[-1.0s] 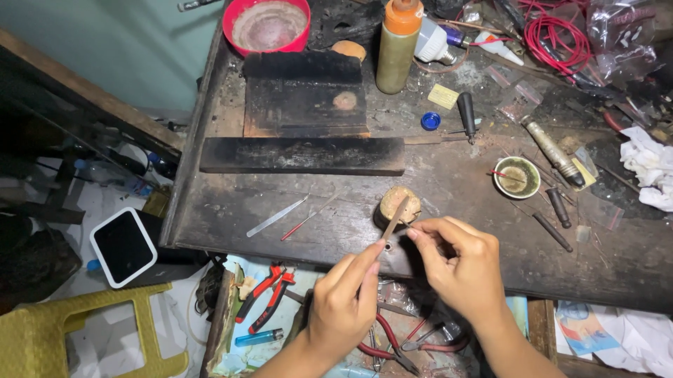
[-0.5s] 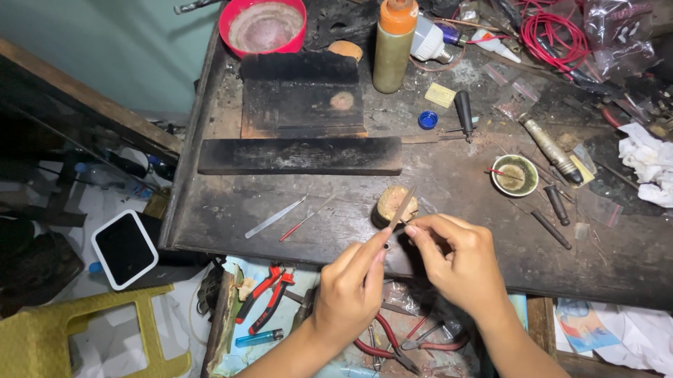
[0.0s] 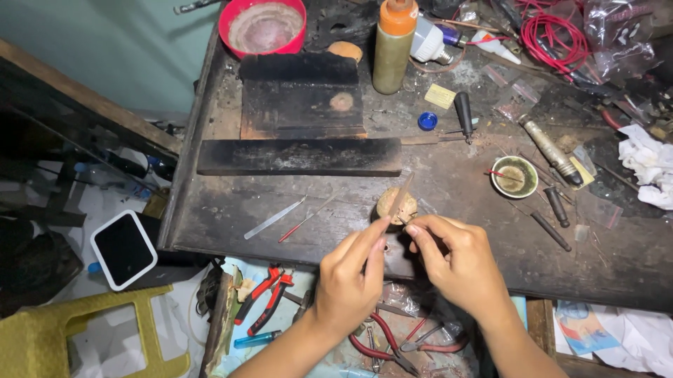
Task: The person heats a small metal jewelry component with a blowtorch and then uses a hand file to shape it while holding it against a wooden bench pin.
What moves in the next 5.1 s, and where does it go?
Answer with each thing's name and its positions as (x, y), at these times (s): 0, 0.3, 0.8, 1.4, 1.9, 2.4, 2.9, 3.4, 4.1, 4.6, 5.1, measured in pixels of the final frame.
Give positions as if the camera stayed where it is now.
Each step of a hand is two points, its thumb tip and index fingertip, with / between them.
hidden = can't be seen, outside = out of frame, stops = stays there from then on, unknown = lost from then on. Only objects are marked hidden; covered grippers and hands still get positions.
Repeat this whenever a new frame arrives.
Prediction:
flat metal hand file: (394, 208) (400, 202) (403, 205) (382, 227) (380, 242) (382, 236) (381, 237) (378, 236) (394, 237) (413, 241) (402, 226)
small metal jewelry piece: (404, 223) (405, 222) (405, 222) (396, 278) (399, 301) (386, 293) (380, 293) (382, 284) (405, 283) (426, 287) (421, 279)
left hand: (380, 243)/(386, 218) (383, 240)/(391, 216) (385, 243)/(393, 219) (390, 283)/(395, 269) (393, 303)/(394, 297) (380, 284)/(389, 284) (370, 271)/(382, 277) (367, 265)/(382, 264) (392, 282)/(400, 287) (408, 288)/(419, 294) (407, 292)/(411, 288)
right hand: (413, 229)/(408, 239) (413, 228)/(410, 240) (415, 226)/(409, 242) (402, 274)/(394, 284) (397, 294)/(391, 301) (387, 303)/(388, 298) (380, 307)/(388, 306) (391, 284)/(396, 285) (409, 288)/(415, 278) (425, 289)/(432, 276) (427, 284)/(434, 273)

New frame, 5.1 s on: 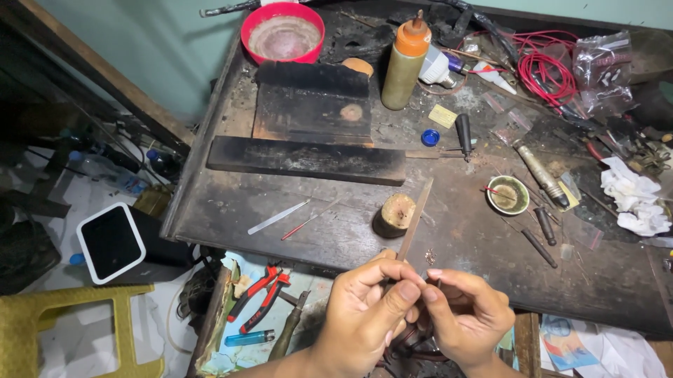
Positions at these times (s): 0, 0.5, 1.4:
flat metal hand file: (412, 227) (408, 231) (380, 235)
left hand: (415, 288)/(418, 286) (410, 289)/(415, 289) (367, 268)/(370, 262)
right hand: (429, 286)/(437, 276) (490, 265)/(494, 256) (375, 314)/(376, 312)

